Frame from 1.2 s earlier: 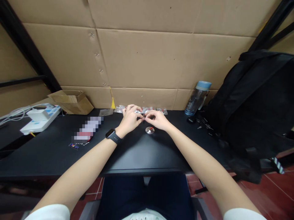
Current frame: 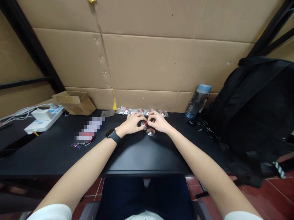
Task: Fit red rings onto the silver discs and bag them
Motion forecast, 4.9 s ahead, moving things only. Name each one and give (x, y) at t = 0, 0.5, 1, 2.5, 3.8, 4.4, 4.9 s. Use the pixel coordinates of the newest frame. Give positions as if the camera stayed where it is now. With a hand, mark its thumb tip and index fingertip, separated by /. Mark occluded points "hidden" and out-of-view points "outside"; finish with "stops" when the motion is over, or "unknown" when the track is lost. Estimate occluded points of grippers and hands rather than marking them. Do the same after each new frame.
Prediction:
silver disc: (143, 123) (140, 127) (140, 126) (145, 115) (156, 110) (158, 122) (157, 123)
silver disc: (151, 132) (150, 132) (150, 131) (148, 116) hidden hidden hidden
red ring: (147, 123) (140, 125) (140, 123) (149, 117) (156, 109) (158, 122) (158, 123)
left hand: (145, 127)/(147, 123) (140, 125)/(140, 126) (139, 122)/(140, 125) (143, 115)/(140, 116) (139, 120)/(146, 116) (147, 132)/(146, 131) (145, 129)/(148, 131)
right hand: (148, 123)/(148, 124) (153, 132)/(153, 132) (153, 131)/(154, 131) (149, 114)/(147, 111) (156, 109)/(155, 105) (154, 124)/(151, 119) (153, 128)/(151, 123)

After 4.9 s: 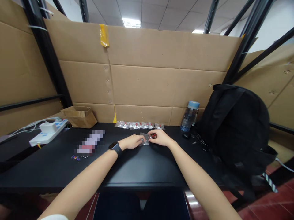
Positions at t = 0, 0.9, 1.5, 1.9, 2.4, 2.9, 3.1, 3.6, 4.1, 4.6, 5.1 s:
silver disc: (153, 136) (152, 140) (151, 139) (147, 139) (146, 139) (145, 138) (148, 139) (146, 135) stops
red ring: (154, 136) (152, 141) (152, 138) (148, 139) hidden hidden hidden hidden hidden hidden hidden
left hand: (142, 141)/(145, 143) (144, 146)/(148, 146) (144, 147)/(149, 145) (144, 148)/(149, 146) (143, 150)/(149, 148) (141, 146)/(146, 144) (142, 149)/(148, 147) (139, 139)/(145, 134) (143, 135)/(144, 136) (142, 135)/(141, 129) (144, 138)/(146, 131)
right hand: (150, 140)/(147, 135) (151, 140)/(150, 139) (153, 142)/(154, 142) (149, 142)/(148, 142) (146, 137)/(151, 134) (149, 136)/(150, 136) (148, 136)/(150, 137) (151, 133)/(151, 135) (150, 135)/(150, 136) (152, 134)/(153, 129) (154, 134)/(152, 132)

